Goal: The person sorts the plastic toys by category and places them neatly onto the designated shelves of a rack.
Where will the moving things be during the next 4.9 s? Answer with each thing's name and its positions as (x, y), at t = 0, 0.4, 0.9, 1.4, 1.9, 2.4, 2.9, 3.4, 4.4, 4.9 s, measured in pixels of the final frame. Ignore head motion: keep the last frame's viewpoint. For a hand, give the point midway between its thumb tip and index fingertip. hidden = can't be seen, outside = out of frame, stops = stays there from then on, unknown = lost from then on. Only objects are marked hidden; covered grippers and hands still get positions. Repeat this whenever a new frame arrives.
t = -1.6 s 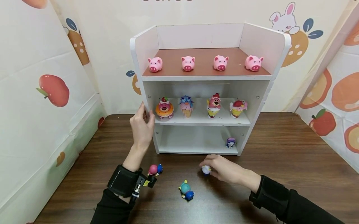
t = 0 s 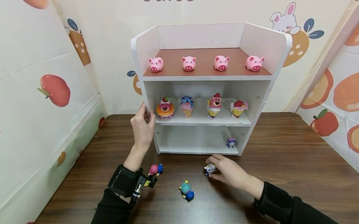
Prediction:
small figurine with white hat: (210, 169) (209, 169) (210, 157) (212, 146) (210, 142) stops
right hand: (209, 171) (209, 171) (209, 158) (211, 147) (209, 142) (209, 142) (212, 141) (225, 138) (262, 103) (257, 104)

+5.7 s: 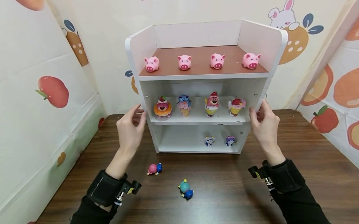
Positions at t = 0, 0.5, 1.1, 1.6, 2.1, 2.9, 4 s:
small blue figurine with teal hat: (186, 190) (186, 190) (186, 190) (187, 190) (186, 190) (182, 181) (185, 183)
left hand: (142, 109) (159, 130) (186, 175) (188, 190) (187, 191) (183, 184) (191, 187)

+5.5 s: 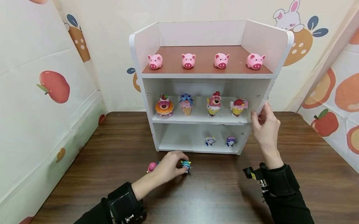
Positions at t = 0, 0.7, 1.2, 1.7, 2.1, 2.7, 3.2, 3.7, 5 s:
small blue figurine with teal hat: (186, 167) (188, 145) (189, 139) stops
left hand: (189, 166) (191, 145) (190, 139) (192, 139) (191, 138) (187, 140) (175, 154) (160, 166) (158, 166)

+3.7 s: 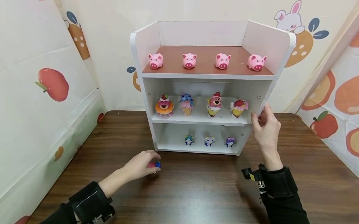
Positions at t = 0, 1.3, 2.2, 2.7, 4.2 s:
small blue figurine with pink hat: (155, 165) (158, 163) (164, 159) (164, 161) (171, 138)
left hand: (159, 166) (157, 166) (168, 162) (166, 163) (172, 140)

